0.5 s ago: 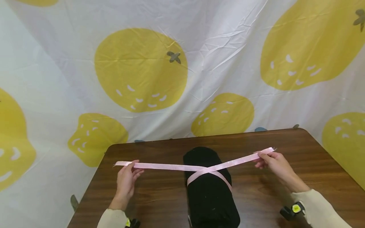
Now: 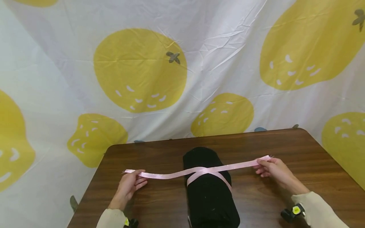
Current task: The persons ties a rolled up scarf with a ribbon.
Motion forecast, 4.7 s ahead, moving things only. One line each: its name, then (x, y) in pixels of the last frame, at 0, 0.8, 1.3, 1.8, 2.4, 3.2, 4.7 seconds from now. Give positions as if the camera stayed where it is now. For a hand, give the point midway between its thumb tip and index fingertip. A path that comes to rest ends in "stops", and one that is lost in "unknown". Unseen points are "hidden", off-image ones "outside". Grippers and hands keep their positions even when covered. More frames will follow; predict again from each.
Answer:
left hand: (147, 167) (149, 171) (149, 172) (148, 173) (148, 173) (144, 172) (184, 161)
right hand: (252, 159) (254, 162) (254, 164) (255, 165) (255, 165) (257, 164) (216, 161)

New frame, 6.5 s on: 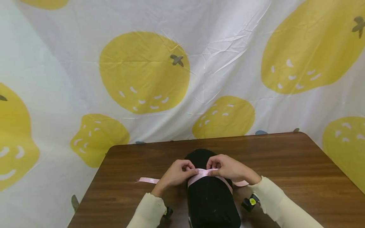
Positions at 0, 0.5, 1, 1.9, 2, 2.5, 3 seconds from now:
left hand: (198, 168) (198, 168) (197, 169) (192, 172) (190, 173) (187, 178) (189, 180)
right hand: (208, 169) (211, 170) (212, 168) (217, 170) (218, 171) (224, 173) (226, 176)

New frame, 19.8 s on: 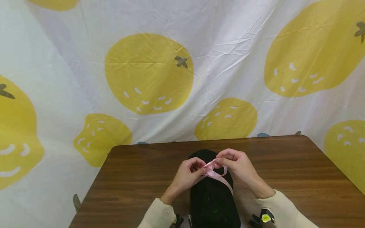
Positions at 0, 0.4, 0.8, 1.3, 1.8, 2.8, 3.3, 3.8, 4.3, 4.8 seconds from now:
left hand: (207, 165) (207, 165) (207, 165) (206, 164) (206, 164) (201, 170) (197, 170) (193, 167) (189, 167) (187, 167)
right hand: (217, 156) (217, 157) (218, 157) (220, 157) (223, 161) (228, 161) (229, 162) (230, 162) (231, 162) (233, 163)

